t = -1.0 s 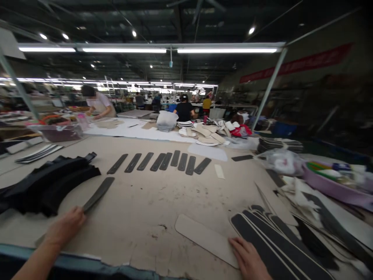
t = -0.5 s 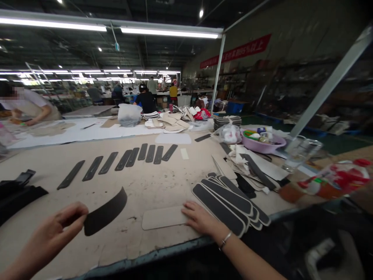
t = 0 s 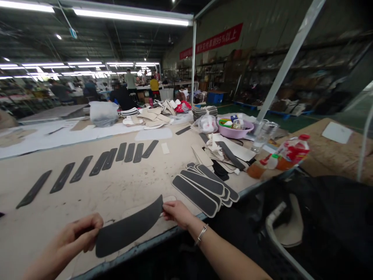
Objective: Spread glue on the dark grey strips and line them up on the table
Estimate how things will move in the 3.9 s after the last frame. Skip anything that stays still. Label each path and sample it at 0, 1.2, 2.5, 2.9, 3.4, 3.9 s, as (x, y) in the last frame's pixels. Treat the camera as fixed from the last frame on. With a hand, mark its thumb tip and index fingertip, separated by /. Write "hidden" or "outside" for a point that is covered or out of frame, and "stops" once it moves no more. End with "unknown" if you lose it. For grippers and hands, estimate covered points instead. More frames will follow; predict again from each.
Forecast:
dark grey strip: (131, 229) (153, 213) (153, 212) (154, 213) (155, 214) (151, 211)
beige backing piece: (168, 201) (151, 213) (151, 213) (152, 215) (153, 214) (151, 213)
left hand: (99, 229)/(93, 238) (127, 216)/(125, 216) (126, 215)/(123, 217) (123, 216)/(122, 215) (155, 235)/(153, 212) (149, 231)/(153, 212)
right hand: (160, 204)/(161, 212) (177, 206)/(179, 213) (176, 205)/(179, 212) (176, 206)/(179, 212) (177, 205)/(180, 213) (142, 230)/(147, 206)

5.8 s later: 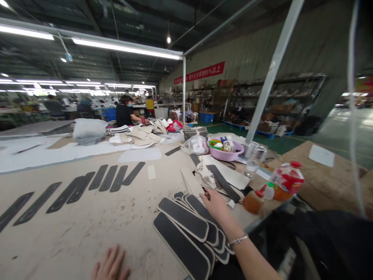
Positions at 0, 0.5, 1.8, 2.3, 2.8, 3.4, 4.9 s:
dark grey strip: (133, 173) (133, 173) (132, 172) (104, 258) outside (119, 279) outside
beige backing piece: (193, 185) (182, 189) hidden outside outside outside outside
right hand: (204, 197)/(207, 190) (186, 180)/(186, 181) unknown

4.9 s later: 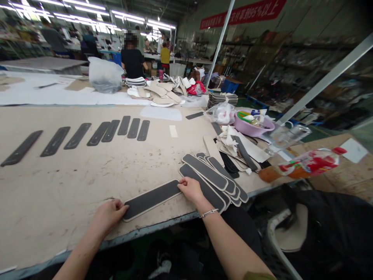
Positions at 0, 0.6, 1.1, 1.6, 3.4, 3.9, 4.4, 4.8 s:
dark grey strip: (152, 199) (154, 200) (150, 200) (148, 200) (189, 180) stops
beige backing piece: (212, 150) (212, 150) (212, 150) (212, 150) (212, 147) (209, 146) (211, 150) (150, 191)
right hand: (180, 185)/(179, 185) (179, 186)/(180, 186) (172, 186)/(173, 180) (153, 206)/(155, 185) (214, 156)/(218, 155) (216, 152)/(218, 154) (214, 139)/(211, 139) (168, 187)/(161, 184)

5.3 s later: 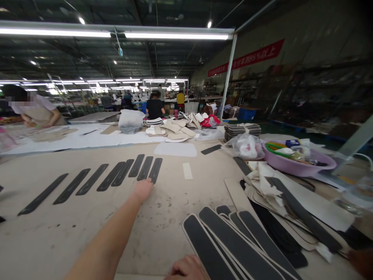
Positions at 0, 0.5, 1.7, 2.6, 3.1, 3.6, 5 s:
dark grey strip: (155, 170) (155, 171) outside outside outside stops
left hand: (153, 190)/(150, 188) (150, 182)/(149, 183) outside outside outside outside outside

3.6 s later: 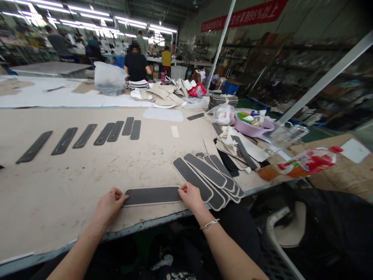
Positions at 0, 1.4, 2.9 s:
left hand: (127, 195)/(121, 198) (125, 194)/(127, 193) (131, 195)/(131, 186)
right hand: (181, 190)/(181, 192) (180, 192)/(181, 194) (164, 208)/(167, 189)

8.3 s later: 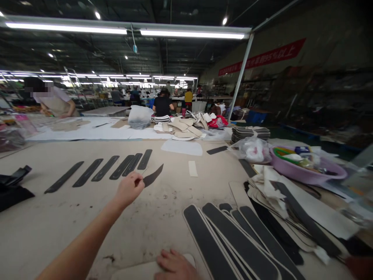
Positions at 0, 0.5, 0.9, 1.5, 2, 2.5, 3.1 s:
dark grey strip: (153, 177) outside outside outside stops
beige backing piece: (146, 271) outside outside outside outside outside outside
left hand: (140, 182)/(141, 184) outside outside (112, 274)/outside outside outside (113, 279)/outside
right hand: outside/(153, 279) (181, 252)/(177, 257) (195, 278)/(195, 269) (193, 274)/outside (193, 279)/outside (192, 279)/outside (193, 279)/outside

